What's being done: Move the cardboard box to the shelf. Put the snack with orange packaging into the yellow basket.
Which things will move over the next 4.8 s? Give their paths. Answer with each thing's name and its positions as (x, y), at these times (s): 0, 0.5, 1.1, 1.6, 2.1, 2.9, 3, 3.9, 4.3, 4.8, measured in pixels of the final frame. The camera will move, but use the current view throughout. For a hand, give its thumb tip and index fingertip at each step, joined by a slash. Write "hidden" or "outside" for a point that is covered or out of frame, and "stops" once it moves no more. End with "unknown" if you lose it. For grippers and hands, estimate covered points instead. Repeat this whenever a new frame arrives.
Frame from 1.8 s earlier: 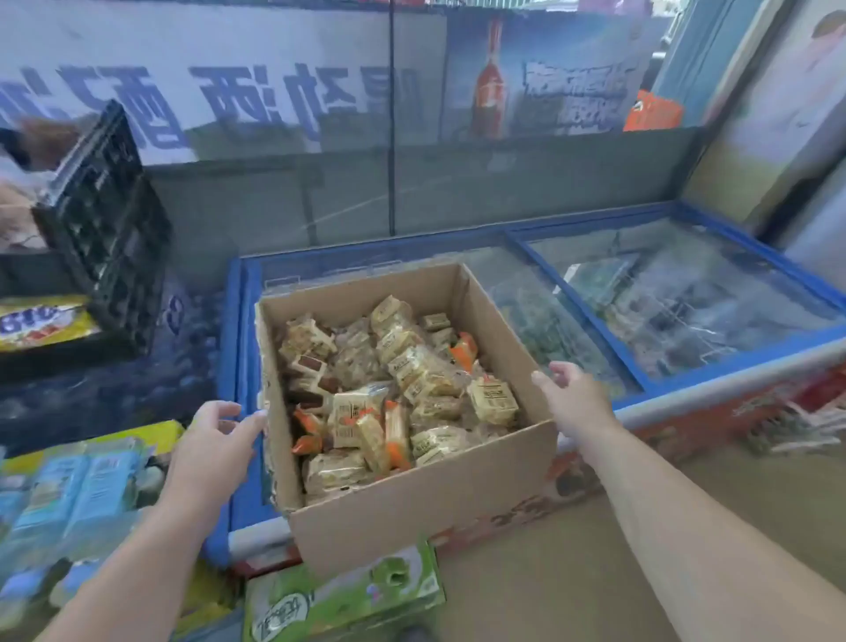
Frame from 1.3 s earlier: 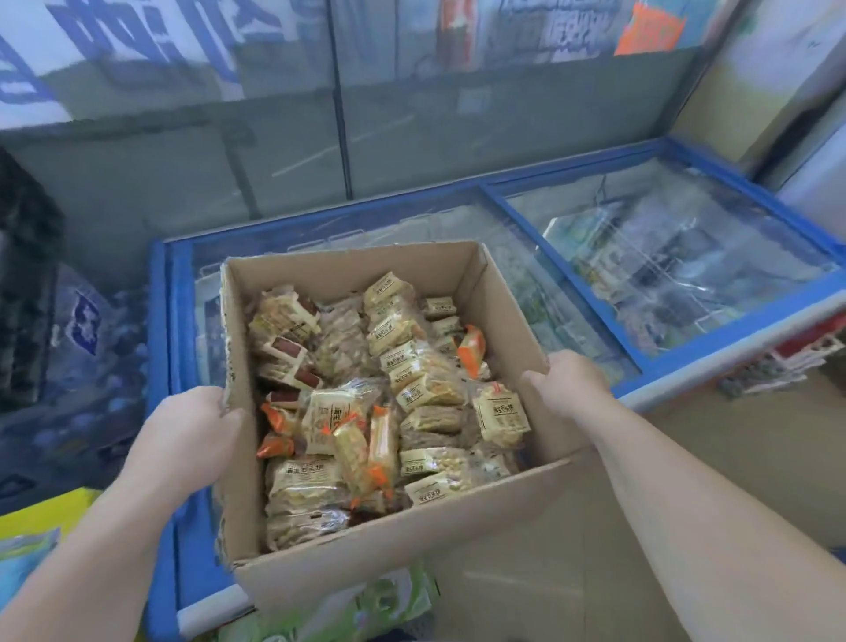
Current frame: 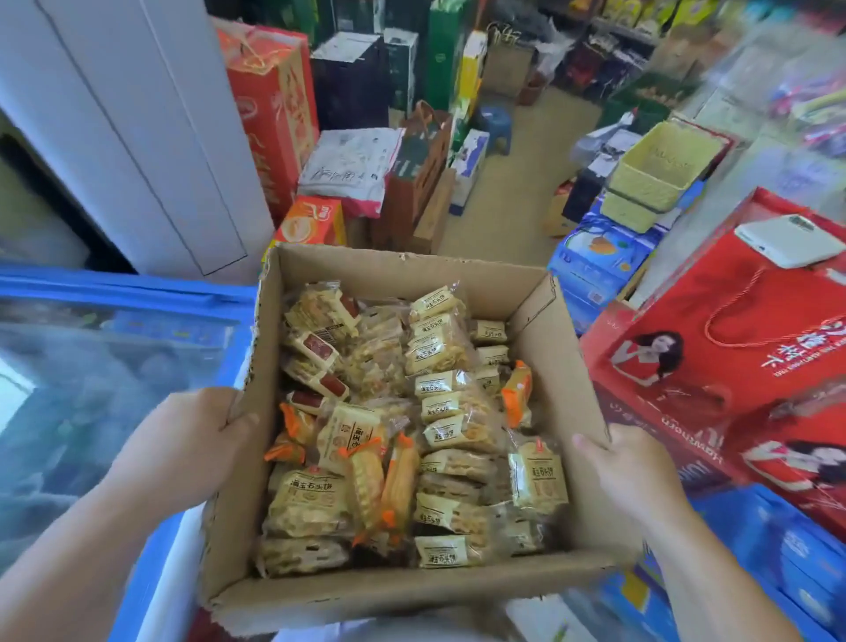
cardboard box of snacks: (412, 437) (454, 228) (498, 124) (545, 78) (611, 62) (668, 102) (673, 104) (690, 119) stops
bunch of orange snack packets: (383, 487) (383, 487) (383, 487) (383, 487) (383, 487) (383, 487) (383, 487) (383, 487) (683, 100) (719, 50)
bunch of orange snack packets: (517, 394) (517, 394) (517, 394) (517, 394) (517, 394) (517, 394) (517, 394) (517, 394) (693, 115) (729, 76)
left hand: (245, 420)/(205, 441) (359, 184)/(346, 186) (435, 87)/(428, 81) (499, 40)/(494, 35) (578, 22)/(573, 20) (675, 59)/(669, 50) (687, 62)/(681, 53) (689, 83)/(696, 103) (676, 98)/(689, 101) (718, 53)/(733, 48)
right hand: (576, 437)/(605, 468) (560, 247)/(566, 258) (576, 137)/(583, 146) (611, 93)/(618, 94) (666, 79)/(669, 79) (670, 114)/(660, 110) (671, 116)/(662, 112) (688, 96)/(707, 95) (697, 106)/(697, 127) (723, 77)/(743, 73)

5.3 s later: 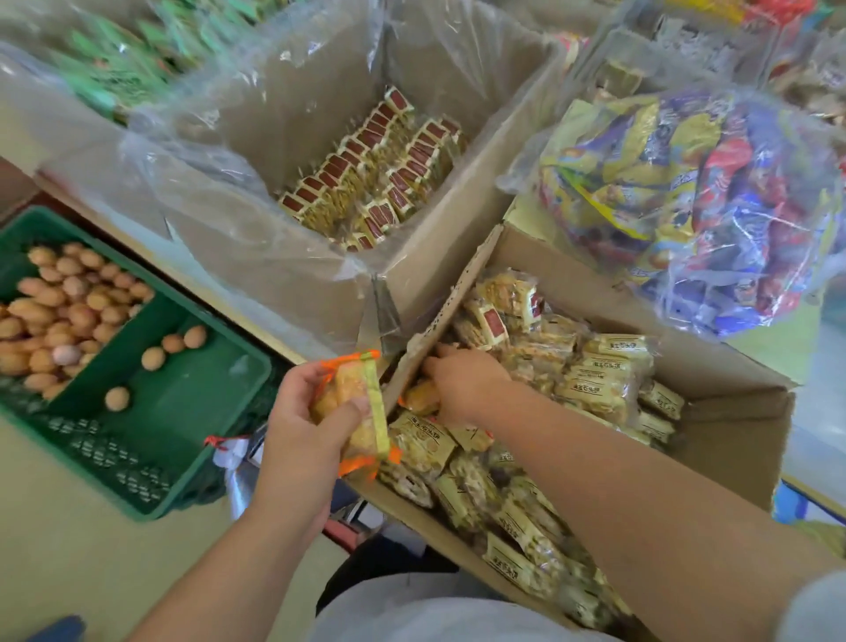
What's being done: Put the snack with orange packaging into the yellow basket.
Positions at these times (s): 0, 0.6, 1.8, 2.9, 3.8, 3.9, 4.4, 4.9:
bunch of orange snack packets: (352, 410) (319, 396) (607, 415) outside outside outside hidden hidden
bunch of orange snack packets: (423, 394) hidden (731, 441) outside outside stops
left hand: (359, 400)/(344, 368) (333, 390)/(330, 357) (579, 402)/(583, 353) outside outside (792, 591)/(764, 533) (496, 522)/(470, 420) (508, 499)/(491, 387)
right hand: (435, 412)/(426, 371) (453, 419)/(414, 389) (745, 490)/(757, 425) outside outside outside (566, 535)/(599, 413) (556, 522)/(557, 436)

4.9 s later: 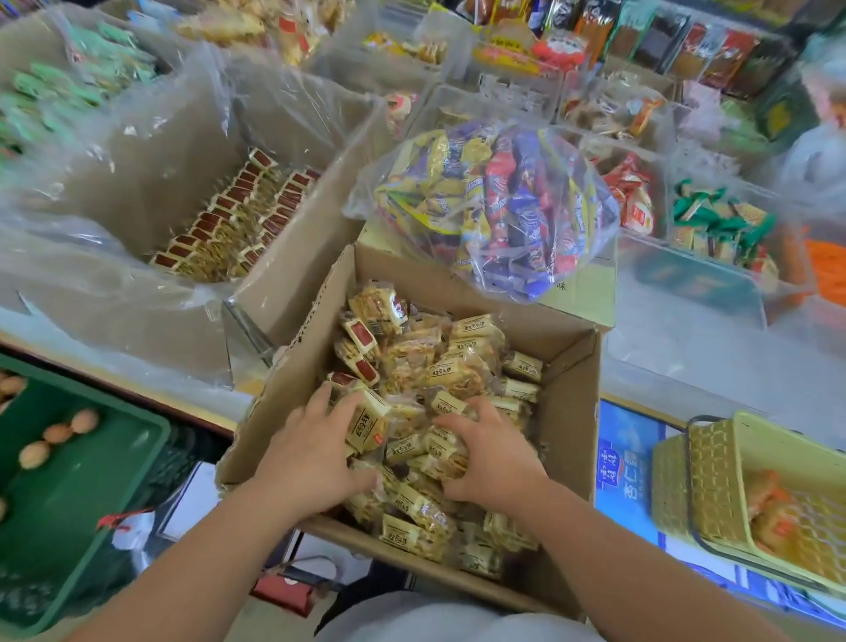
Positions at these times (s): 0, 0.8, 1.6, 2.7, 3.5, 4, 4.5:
bunch of orange snack packets: hidden (447, 419) (447, 419) (424, 423) (428, 431) (451, 404) (538, 405)
left hand: (390, 474)/(363, 381) (437, 455)/(428, 389) (332, 460)/(357, 431) (428, 485)/(427, 425) (429, 481)/(424, 476) (408, 444)/(409, 427) (440, 467)/(425, 448)
right hand: (443, 487)/(433, 413) (480, 438)/(465, 410) (462, 466)/(449, 429) (453, 467)/(421, 395) (444, 475)/(423, 406) (452, 450)/(437, 387) (508, 438)/(517, 388)

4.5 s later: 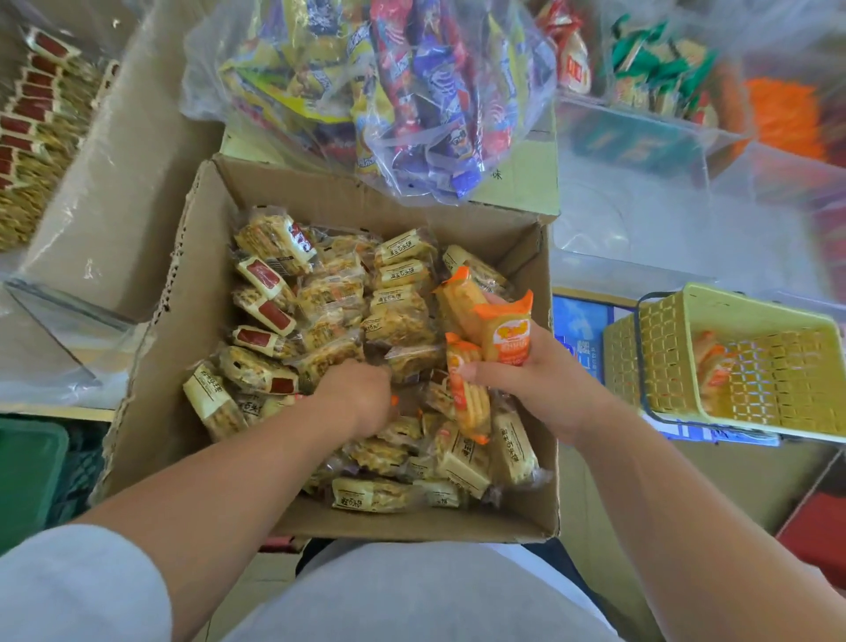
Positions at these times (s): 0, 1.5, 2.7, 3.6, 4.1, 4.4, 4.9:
bunch of orange snack packets: (484, 344) (559, 342) (731, 367) (723, 376) stops
bunch of orange snack packets: (391, 401) (400, 382) (776, 348) (767, 360) hidden hidden hidden
left hand: (394, 406)/(375, 389) (389, 382)/(395, 354) (792, 336)/(772, 323) (672, 396)/(636, 374) (386, 516)/(367, 425) (379, 488)/(384, 425) (364, 450)/(362, 415)
right hand: (458, 375)/(460, 311) (524, 344)/(517, 324) (717, 399)/(711, 341) (682, 379)/(668, 350) (440, 504)/(416, 420) (453, 494)/(403, 408) (431, 475)/(387, 376)

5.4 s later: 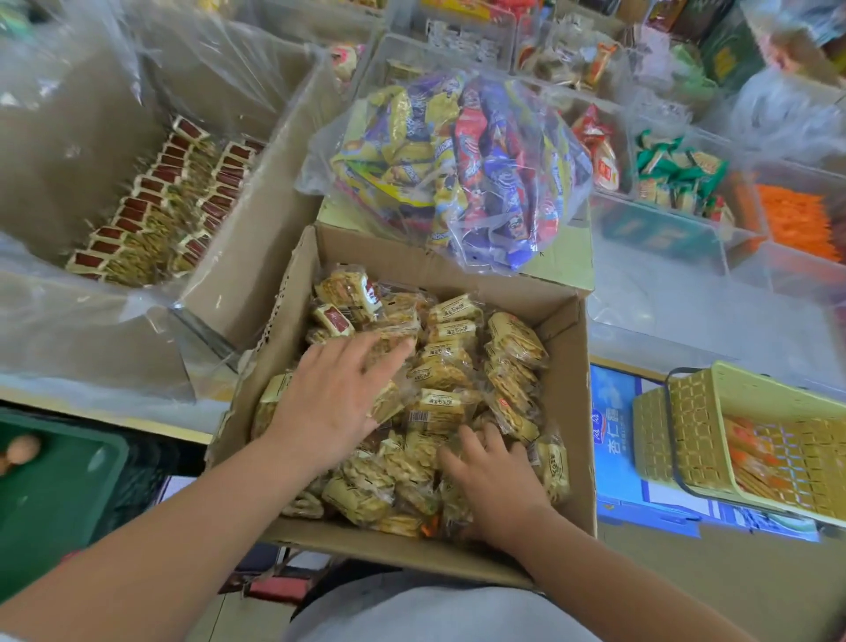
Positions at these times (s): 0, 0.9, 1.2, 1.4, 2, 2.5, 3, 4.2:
bunch of orange snack packets: (404, 526) (404, 526) (404, 526) (383, 518) (384, 510) (389, 511) (502, 473) (448, 466)
clear beige cracker packet: hidden hidden (382, 444) (368, 416) (353, 418) (354, 424) (483, 355) (469, 378)
left hand: (370, 424)/(398, 340) (368, 489)/(366, 446) (369, 457)/(355, 424) (350, 425)/(339, 384) (332, 421)/(306, 419) (334, 421)/(326, 390) (472, 347)/(466, 343) (312, 457)/(329, 402)
right hand: (473, 517)/(444, 448) (490, 446)/(454, 406) (408, 504)/(405, 491) (386, 512)/(406, 494) (376, 523)/(395, 480) (375, 530)/(376, 495) (482, 464)/(491, 439) (431, 448)/(435, 438)

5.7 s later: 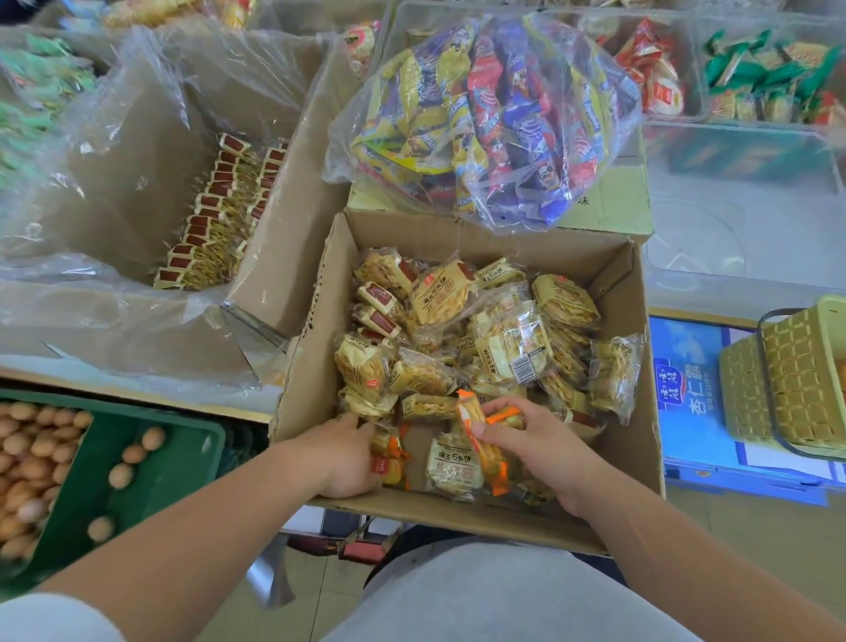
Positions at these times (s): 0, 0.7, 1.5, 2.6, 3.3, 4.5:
bunch of orange snack packets: (486, 437) (490, 436) (489, 434) (488, 433) (567, 426) outside
bunch of orange snack packets: (386, 458) (386, 458) (388, 465) (396, 467) (397, 475) outside
left hand: (388, 475)/(378, 418) (376, 479)/(379, 399) (364, 459)/(380, 445) (390, 489)/(379, 444) (405, 498)/(400, 461) outside
right hand: (468, 416)/(476, 405) (473, 414)/(482, 404) (473, 418)/(481, 408) (472, 418)/(480, 408) (558, 407)/(545, 389) outside

